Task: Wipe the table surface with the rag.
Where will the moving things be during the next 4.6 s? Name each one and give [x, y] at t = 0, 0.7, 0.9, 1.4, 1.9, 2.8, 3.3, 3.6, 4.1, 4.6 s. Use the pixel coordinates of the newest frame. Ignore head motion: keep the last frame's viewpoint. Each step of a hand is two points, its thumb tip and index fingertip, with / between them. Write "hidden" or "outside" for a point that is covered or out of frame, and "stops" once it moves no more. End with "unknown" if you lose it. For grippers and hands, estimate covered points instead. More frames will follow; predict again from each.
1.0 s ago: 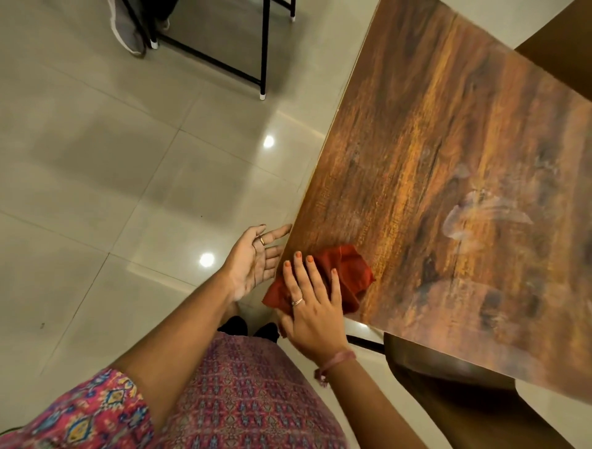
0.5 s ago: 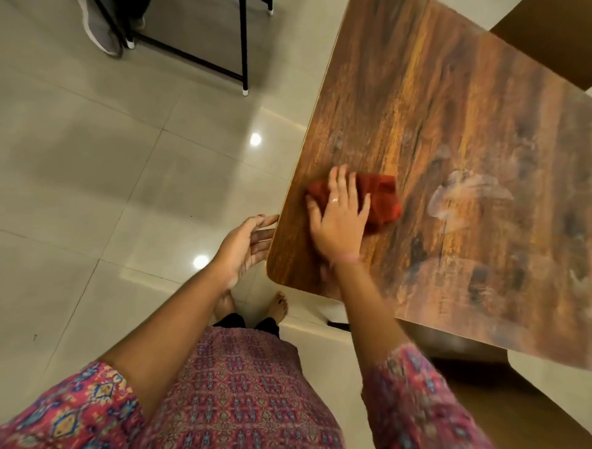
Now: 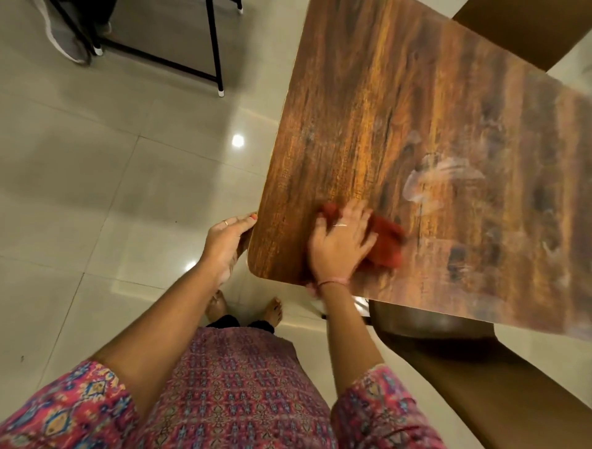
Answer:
red cloth rag: [364, 241] [379, 242] [354, 232] [430, 198] [435, 118] [315, 137] [344, 55] [333, 74] [343, 214] [335, 43]
left hand: [253, 218]/[259, 214] [261, 205]/[262, 199] [257, 189]/[263, 185] [269, 142]/[273, 167] [267, 138]/[273, 163] [268, 144]/[280, 151] [247, 153]/[274, 155] [245, 152]/[273, 153] [254, 144]/[280, 148] [288, 98]/[288, 112]
right hand: [321, 217]/[353, 200] [333, 231]/[363, 210] [321, 271]/[316, 231] [394, 194]/[412, 173] [401, 98]/[425, 92] [279, 165]/[284, 127] [305, 57]/[317, 33] [294, 84]/[305, 57] [321, 260]/[309, 222] [297, 49]/[314, 32]

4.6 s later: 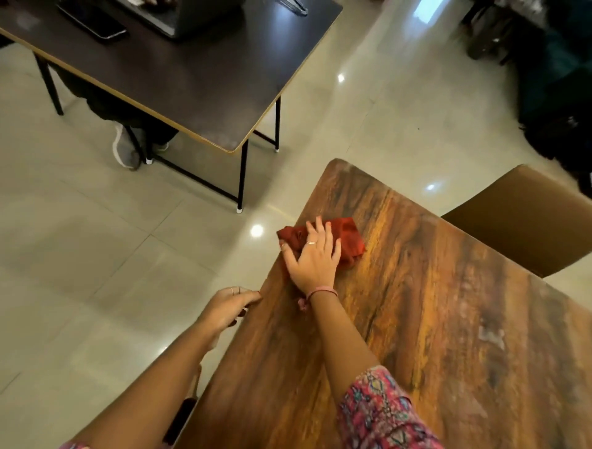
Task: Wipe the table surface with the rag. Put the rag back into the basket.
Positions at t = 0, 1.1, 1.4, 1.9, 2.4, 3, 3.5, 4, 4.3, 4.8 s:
red cloth rag: [324, 241] [326, 276] [277, 420] outside outside outside hidden hidden hidden hidden
left hand: [262, 290]/[260, 301] [269, 271]/[264, 271] [234, 336]/[233, 327] outside outside outside unknown
right hand: [284, 242]/[308, 224] [286, 276]/[311, 256] [209, 433]/[257, 389] outside outside outside unknown

